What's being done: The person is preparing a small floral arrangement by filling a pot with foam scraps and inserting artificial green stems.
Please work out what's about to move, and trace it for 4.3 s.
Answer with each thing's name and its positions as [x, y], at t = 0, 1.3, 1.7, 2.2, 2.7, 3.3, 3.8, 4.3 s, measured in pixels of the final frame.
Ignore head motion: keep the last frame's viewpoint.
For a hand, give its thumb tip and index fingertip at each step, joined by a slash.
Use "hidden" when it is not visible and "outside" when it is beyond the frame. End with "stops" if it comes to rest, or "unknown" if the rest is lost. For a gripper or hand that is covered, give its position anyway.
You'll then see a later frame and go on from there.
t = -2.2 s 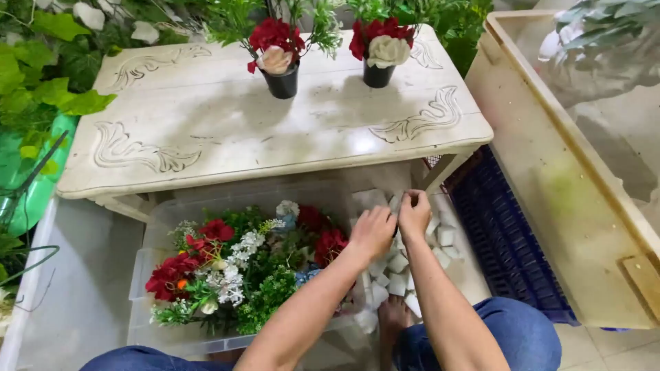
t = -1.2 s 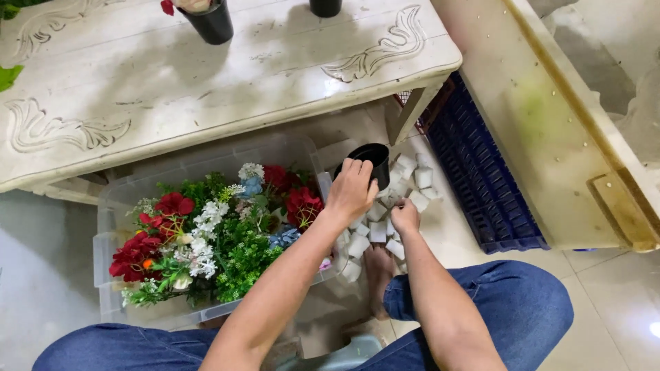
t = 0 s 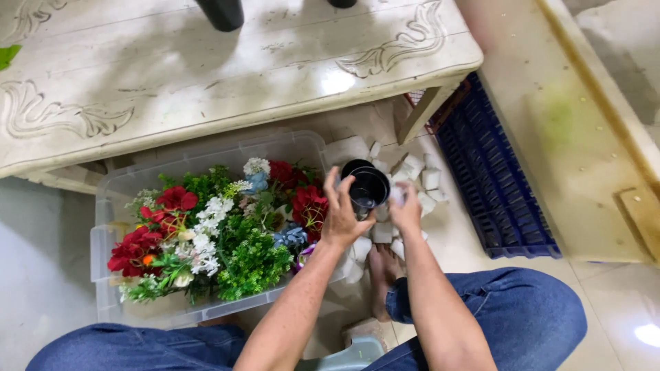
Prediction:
small black plastic pot: [367, 190] [367, 184] [370, 188] [356, 188] [318, 183] [308, 194] [303, 196] [316, 204]
small white foam chunk: [397, 194] [355, 188] [359, 191] [344, 192] [305, 187] [295, 198] [288, 195] [295, 202]
square white foam block: hidden hidden hidden [388, 214] [379, 163] [318, 193] [312, 191] [325, 195]
left hand: [372, 209]/[354, 176] [365, 185]/[357, 164] [370, 191]/[363, 163] [354, 190]/[345, 166] [312, 182]/[304, 154] [309, 199]/[303, 164] [298, 200]/[295, 160] [305, 211]/[310, 173]
right hand: [389, 199]/[398, 183] [398, 187]/[399, 183] [370, 231]/[374, 221] [381, 218]/[394, 213] [376, 179]/[376, 150] [321, 213]/[320, 188] [305, 201]/[329, 178] [318, 204]/[316, 164]

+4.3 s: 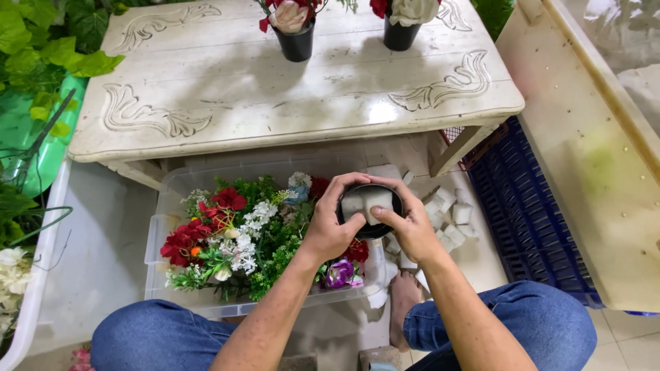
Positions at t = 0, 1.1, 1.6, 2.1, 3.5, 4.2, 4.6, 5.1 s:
small white foam chunk: [353, 206] [353, 213] [364, 213] [365, 214] [357, 203] stops
left hand: [359, 214]/[369, 182] [367, 203]/[360, 188] [372, 208]/[373, 191] [373, 210]/[373, 194] [364, 203]/[364, 175] stops
right hand: [370, 212]/[371, 177] [430, 164]/[410, 168] [414, 250]/[413, 244] [415, 246]/[416, 233] [393, 250]/[406, 235] [383, 249]/[394, 237] [385, 238]/[400, 228] [393, 237]/[397, 228]

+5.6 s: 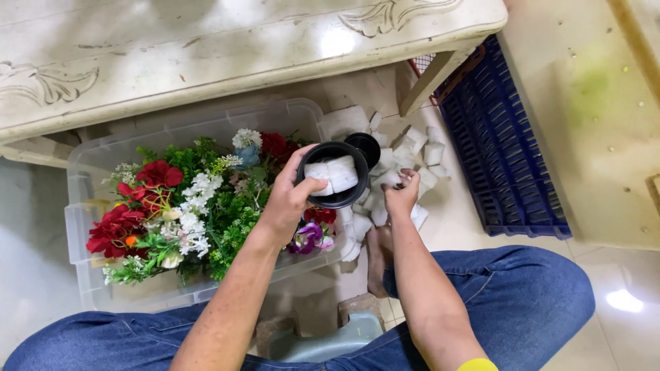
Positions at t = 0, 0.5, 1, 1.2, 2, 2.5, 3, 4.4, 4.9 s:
small black plastic pot: [332, 175] [331, 175] [330, 176] [333, 176] [333, 179] [326, 176] [324, 186] [333, 195] [330, 196]
small white foam chunk: [318, 178] [315, 178] [316, 179] [319, 178] [319, 181] [311, 179] [306, 184] [312, 194] [310, 195]
square white foam block: [342, 173] [341, 172] [341, 174] [343, 175] [343, 177] [336, 174] [333, 184] hidden hidden
oblong white foam scrap: [391, 180] [422, 154] hidden hidden hidden hidden hidden hidden hidden
narrow white foam piece: hidden hidden hidden hidden [410, 202] [408, 194] [384, 127] [322, 178] [318, 180]
left hand: [325, 178]/[326, 147] [321, 179]/[321, 143] [324, 179]/[323, 147] [326, 180]/[327, 148] [324, 181]/[326, 149] [317, 179]/[316, 146] [314, 184]/[319, 144] [342, 197]/[331, 160] [342, 201]/[331, 162]
right hand: [383, 183]/[404, 171] [424, 161]/[434, 140] [371, 202]/[385, 191] [393, 197]/[419, 187] [403, 206]/[420, 194] [402, 193]/[415, 193] [375, 134]/[395, 110] [326, 176]/[322, 167] [316, 173]/[306, 175]

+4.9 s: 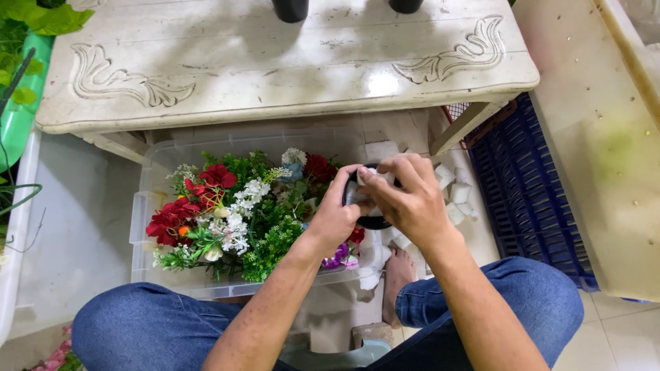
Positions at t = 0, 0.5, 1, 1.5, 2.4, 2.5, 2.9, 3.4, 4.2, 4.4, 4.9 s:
small black plastic pot: [371, 197] [366, 192] [361, 193] [355, 187] [355, 190] [361, 191] [365, 202] [366, 186] stops
small white foam chunk: [354, 194] [348, 192] [345, 196] [342, 187] [346, 201] [350, 203] [353, 210] [353, 195] [359, 193] stops
square white foam block: hidden hidden hidden hidden [365, 191] [367, 194] [371, 204] [374, 192] [376, 175] stops
narrow white foam piece: [369, 176] [360, 172] [352, 179] [352, 176] [352, 171] [358, 171] [359, 183] [361, 170] [353, 169] stops
left hand: [382, 202]/[375, 169] [370, 199]/[360, 166] [361, 200]/[360, 165] [364, 195]/[360, 159] [341, 175]/[349, 159] [351, 178]/[358, 158] [361, 186]/[368, 169] [358, 191]/[360, 158] [388, 202]/[354, 161] [386, 201]/[353, 162] [382, 197]/[350, 164]
right hand: [368, 171]/[360, 171] [367, 167]/[361, 174] [364, 182]/[359, 183] [355, 196]/[369, 203] [364, 187]/[360, 157] [367, 181]/[365, 157] [367, 183]/[371, 169] [370, 174]/[379, 161] [441, 175]/[437, 178] [438, 228]/[456, 231] [424, 227]/[432, 221]

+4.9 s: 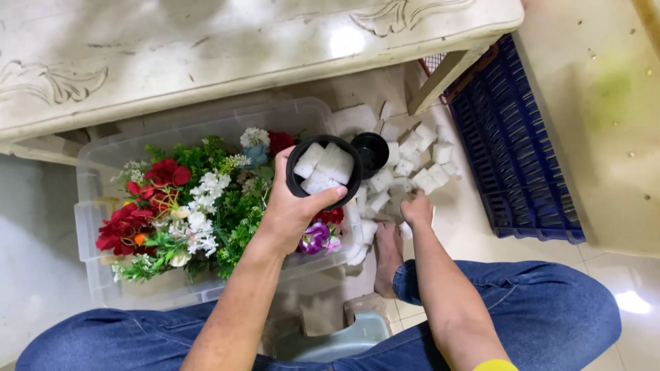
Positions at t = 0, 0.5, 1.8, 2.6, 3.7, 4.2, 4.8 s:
small black plastic pot: [324, 172] [319, 174] [308, 170] [306, 168] [312, 163] [288, 188] [284, 195]
small white foam chunk: [319, 185] [313, 187] [305, 183] [298, 179] [320, 179] [283, 209] [280, 214]
square white foam block: [335, 164] [329, 166] [320, 161] [314, 156] [302, 147] [297, 189] [294, 198]
narrow white foam piece: [308, 160] [303, 163] [293, 160] [287, 158] [286, 169] [272, 178] [271, 178]
angular white foam piece: hidden hidden hidden [414, 161] [338, 130] [288, 152] [274, 163]
left hand: [344, 190]/[306, 152] [342, 193]/[305, 151] [324, 177]/[302, 146] [321, 177]/[294, 145] [308, 179]/[281, 132] [279, 189]/[265, 151] [280, 179]/[278, 165]
right hand: [406, 200]/[414, 191] [384, 200]/[396, 202] [388, 186]/[398, 185] [406, 174]/[410, 174] [330, 153]/[354, 77] [292, 167]/[306, 130] [289, 168]/[276, 130]

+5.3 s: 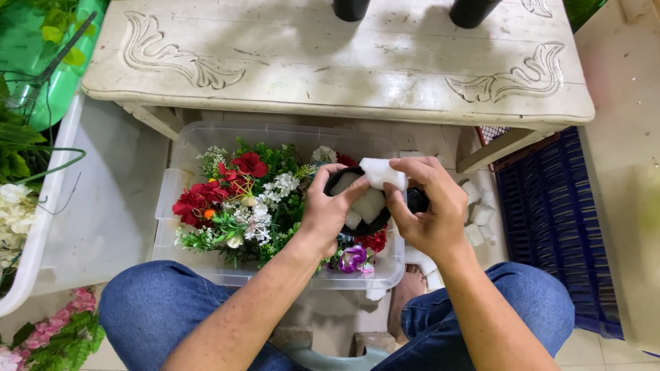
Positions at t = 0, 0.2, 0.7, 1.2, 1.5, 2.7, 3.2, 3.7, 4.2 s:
small black plastic pot: [358, 201] [355, 194] [348, 191] [349, 192] [348, 193] [357, 187] [371, 192] [375, 197] [377, 199]
small white foam chunk: [352, 218] [353, 212] hidden hidden hidden hidden [368, 211] [371, 215] [371, 218]
square white foam block: [369, 205] [370, 199] [364, 198] hidden hidden hidden [377, 195] stops
angular white foam piece: [383, 173] [385, 170] [392, 167] [357, 172] [354, 175] [357, 168] [373, 171] [377, 175] [378, 177]
left hand: [368, 174]/[351, 171] [367, 173]/[346, 164] [368, 173]/[344, 162] [357, 182]/[343, 159] [358, 180]/[344, 160] [357, 181]/[349, 159] [366, 173]/[357, 161] [370, 174]/[360, 166] [368, 175]/[357, 174]
right hand: [390, 178]/[392, 162] [392, 179]/[399, 155] [397, 180]/[416, 153] [371, 183]/[354, 167] [365, 186]/[355, 176] [376, 185]/[358, 163] [386, 171]/[370, 152] [392, 184]/[369, 160] [387, 178]/[368, 161]

